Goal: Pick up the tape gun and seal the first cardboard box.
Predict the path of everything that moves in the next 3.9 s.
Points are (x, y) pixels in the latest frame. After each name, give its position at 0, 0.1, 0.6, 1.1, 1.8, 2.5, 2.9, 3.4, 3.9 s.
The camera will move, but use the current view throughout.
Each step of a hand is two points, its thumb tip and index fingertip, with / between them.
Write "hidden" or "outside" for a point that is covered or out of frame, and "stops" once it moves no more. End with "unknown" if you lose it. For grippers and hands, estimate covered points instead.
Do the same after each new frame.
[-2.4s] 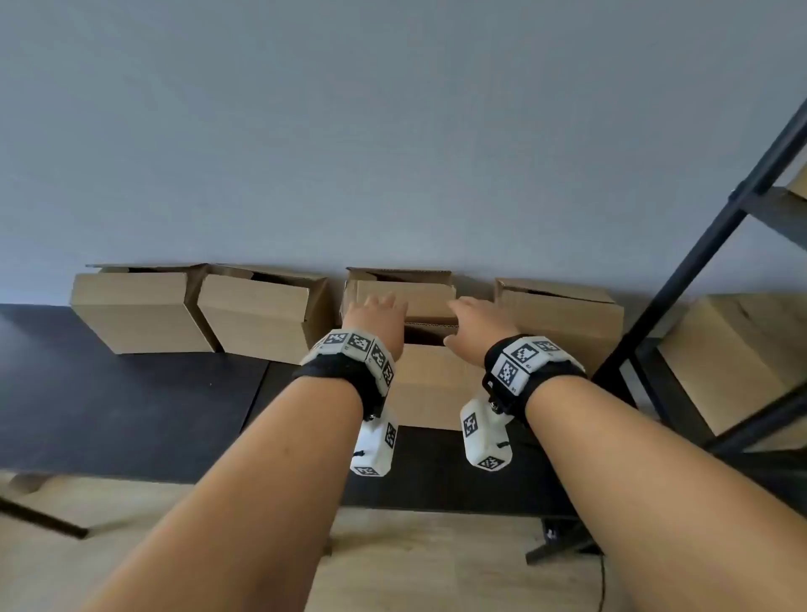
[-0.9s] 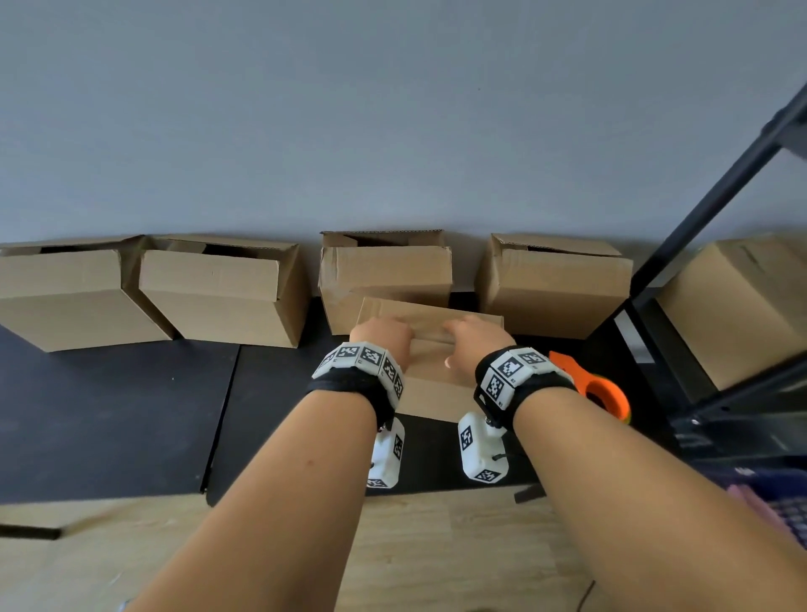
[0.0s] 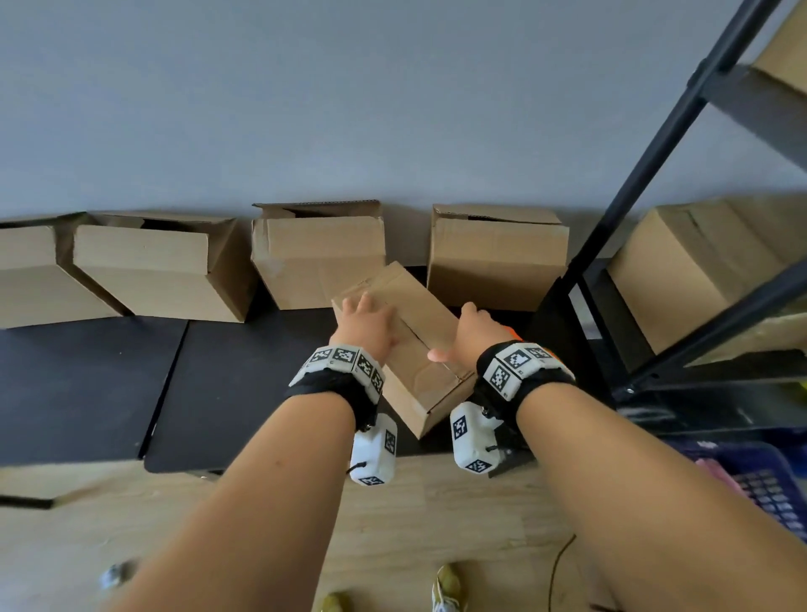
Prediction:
small cardboard box: (407, 347) (419, 344) (433, 337) (434, 338) (436, 340) (428, 341) (419, 337) (410, 343) (419, 352)
orange and purple tape gun: (513, 333) (513, 333) (513, 333) (526, 356) (535, 356) (476, 284) (459, 287) (435, 286) (429, 304)
left hand: (387, 338)/(393, 307) (394, 336)/(409, 306) (446, 332)/(434, 302) (451, 334)/(432, 306) (451, 331)/(434, 306) (422, 328)/(427, 301) (402, 306)/(413, 290) (385, 300)/(398, 288) (370, 270)/(379, 287)
right hand: (431, 352)/(466, 316) (440, 351)/(469, 322) (497, 325)/(496, 336) (514, 385)/(523, 380) (518, 370)/(529, 381) (480, 260)/(498, 285) (473, 259)/(475, 284) (435, 253)/(448, 282) (428, 276)/(439, 305)

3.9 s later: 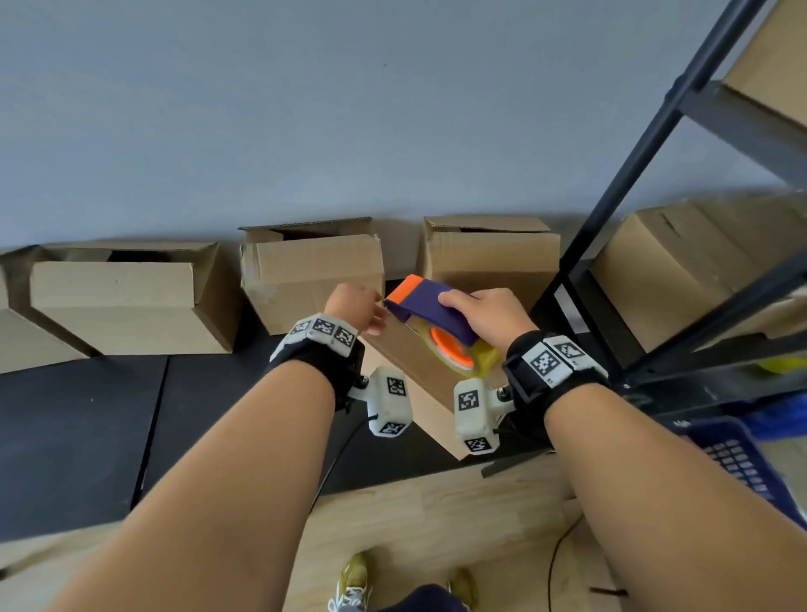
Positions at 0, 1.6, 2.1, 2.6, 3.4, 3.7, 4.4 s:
orange and purple tape gun: (441, 323) (452, 317) (464, 334) (458, 335) (452, 336) (447, 334) (462, 340)
right hand: (441, 295)/(451, 323) (445, 289)/(455, 310) (453, 304)/(478, 327) (447, 304)/(470, 325) (441, 304)/(464, 325) (433, 304)/(457, 323) (435, 318)/(455, 335)

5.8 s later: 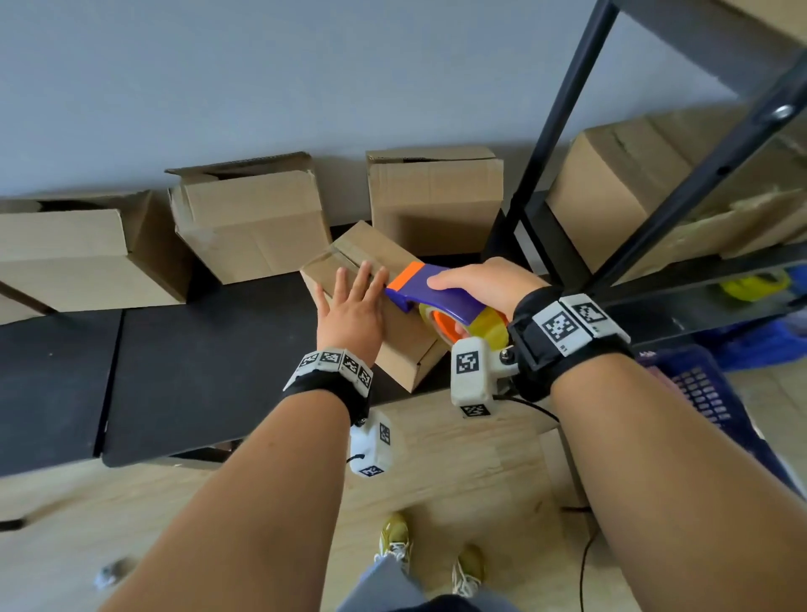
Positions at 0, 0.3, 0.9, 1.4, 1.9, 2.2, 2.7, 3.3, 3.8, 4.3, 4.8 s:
small cardboard box: (382, 304) (393, 306) (411, 311) (413, 311) (417, 312) (421, 313) (431, 326) (433, 324) (435, 325) (434, 323) (431, 318)
orange and purple tape gun: (448, 305) (493, 335) (503, 349) (502, 348) (509, 369) (529, 389) (531, 404) (524, 400) (530, 410) (527, 417) (507, 395)
left hand: (378, 300)/(382, 266) (377, 297)/(383, 265) (407, 316)/(403, 283) (410, 325)/(426, 296) (423, 334)/(435, 304) (415, 335)/(432, 303) (438, 336)/(443, 307) (468, 337)/(457, 300) (468, 338)/(456, 303) stops
right hand: (424, 283)/(449, 295) (470, 314)/(489, 326) (482, 328)/(496, 341) (483, 330)/(497, 339) (483, 347)/(494, 363) (505, 374)/(513, 393) (506, 382)/(528, 402) (503, 378)/(519, 399) (510, 389)/(519, 404) (502, 395)/(515, 397) (485, 370)/(494, 383)

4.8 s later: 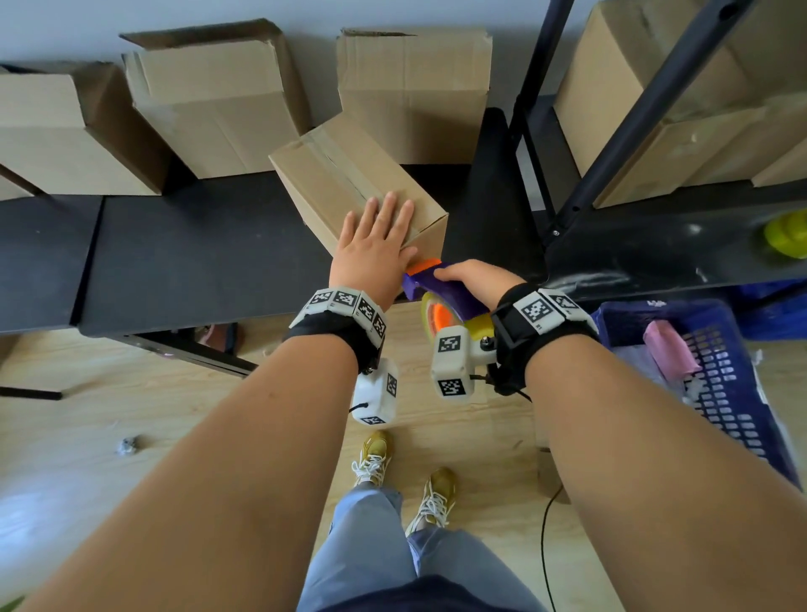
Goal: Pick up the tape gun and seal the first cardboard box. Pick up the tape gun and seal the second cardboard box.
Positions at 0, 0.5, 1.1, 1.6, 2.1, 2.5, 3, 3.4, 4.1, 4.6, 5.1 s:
small cardboard box: (359, 201) (335, 206) (322, 208) (315, 188) (315, 187) (329, 194) (326, 192) (330, 197) (325, 198) (299, 184) (301, 189)
orange and purple tape gun: (448, 300) (480, 282) (447, 237) (452, 216) (434, 219) (450, 221) (450, 221) (450, 221) (450, 221) (435, 217) (453, 228)
left hand: (415, 244)/(407, 198) (408, 235)/(391, 197) (367, 209)/(365, 177) (363, 184)/(359, 157) (353, 182)/(350, 158) (277, 158)/(253, 169) (300, 161)/(251, 159) (261, 155)/(250, 152) (233, 167)/(244, 186) (312, 187)/(325, 148) (366, 253)/(381, 234)
right hand: (430, 274)/(442, 291) (469, 253)/(484, 277) (441, 234)/(441, 249) (444, 238)/(455, 240) (440, 219)/(454, 215) (370, 165)/(410, 189) (330, 168)/(422, 158) (377, 173)/(408, 164) (387, 160)/(411, 174) (418, 188)/(422, 207) (431, 263)/(451, 256)

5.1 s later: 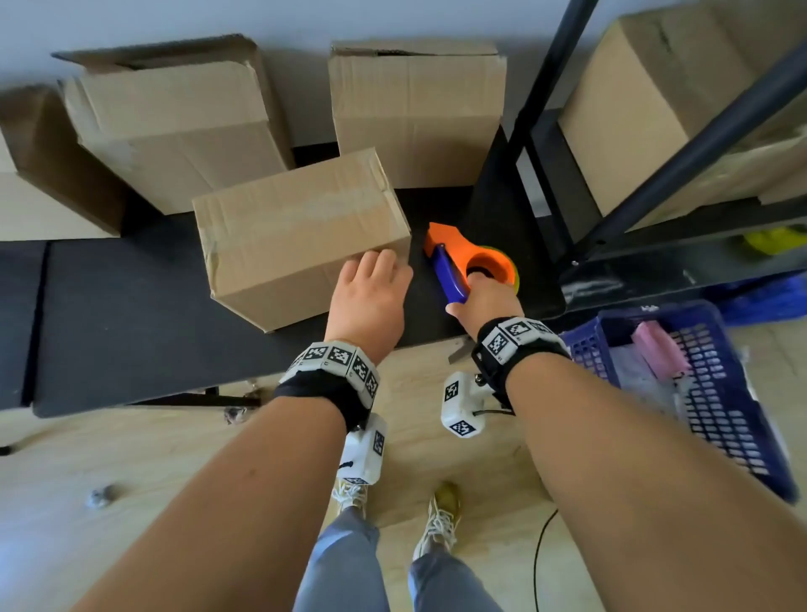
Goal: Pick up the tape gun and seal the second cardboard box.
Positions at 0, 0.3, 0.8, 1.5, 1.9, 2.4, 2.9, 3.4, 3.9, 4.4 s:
orange and purple tape gun: (469, 264) (469, 264) (477, 306) (477, 342) (453, 324) (449, 296) (487, 290) (527, 311) (455, 263) (455, 280)
left hand: (382, 306)/(397, 283) (382, 304)/(397, 281) (401, 300)/(411, 285) (387, 295)/(387, 297) (383, 271)/(390, 297) (348, 243)/(353, 257) (362, 201)/(365, 210) (364, 161)/(361, 189) (343, 135)/(334, 149) (361, 114)/(355, 118)
right hand: (448, 304)/(467, 294) (458, 309)/(471, 296) (470, 290)/(470, 303) (464, 313)/(468, 321) (451, 295)/(452, 309) (446, 263)/(446, 280) (472, 270)/(478, 280) (514, 278)/(521, 299) (454, 232)/(469, 267) (449, 246)/(464, 278)

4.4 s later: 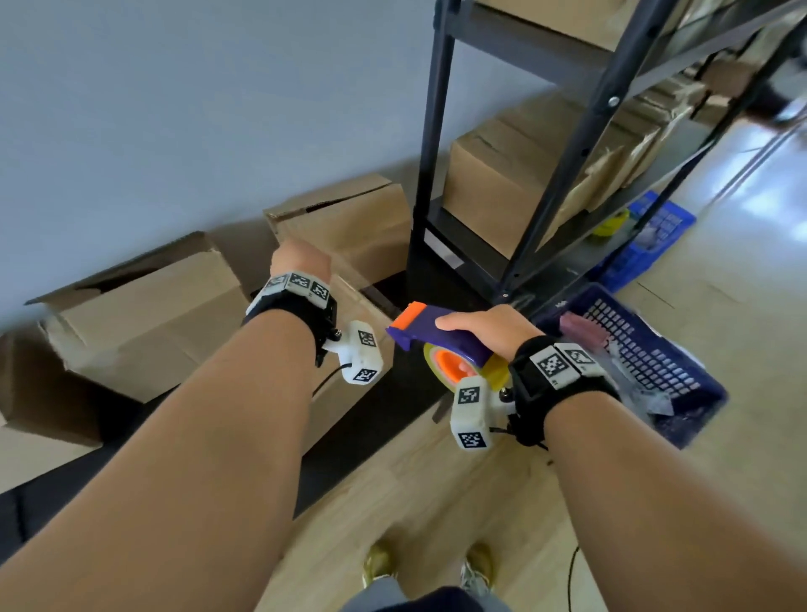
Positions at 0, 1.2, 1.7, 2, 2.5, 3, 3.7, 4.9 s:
orange and purple tape gun: (448, 343) (443, 349) (448, 354) (452, 360) (446, 367) (454, 370) (440, 362) (442, 332)
left hand: (320, 256)/(312, 259) (346, 277)/(346, 277) (378, 308)/(352, 278) (377, 308)/(351, 278) (376, 308)/(350, 279) (377, 309)/(351, 279) (383, 312)/(351, 280) (342, 298)/(334, 272)
right hand: (436, 322)/(452, 339) (433, 328)/(447, 345) (441, 337)/(454, 359) (445, 343)/(457, 364) (441, 351)/(451, 364) (452, 357)/(458, 372) (433, 337)/(449, 350) (429, 325)/(437, 337)

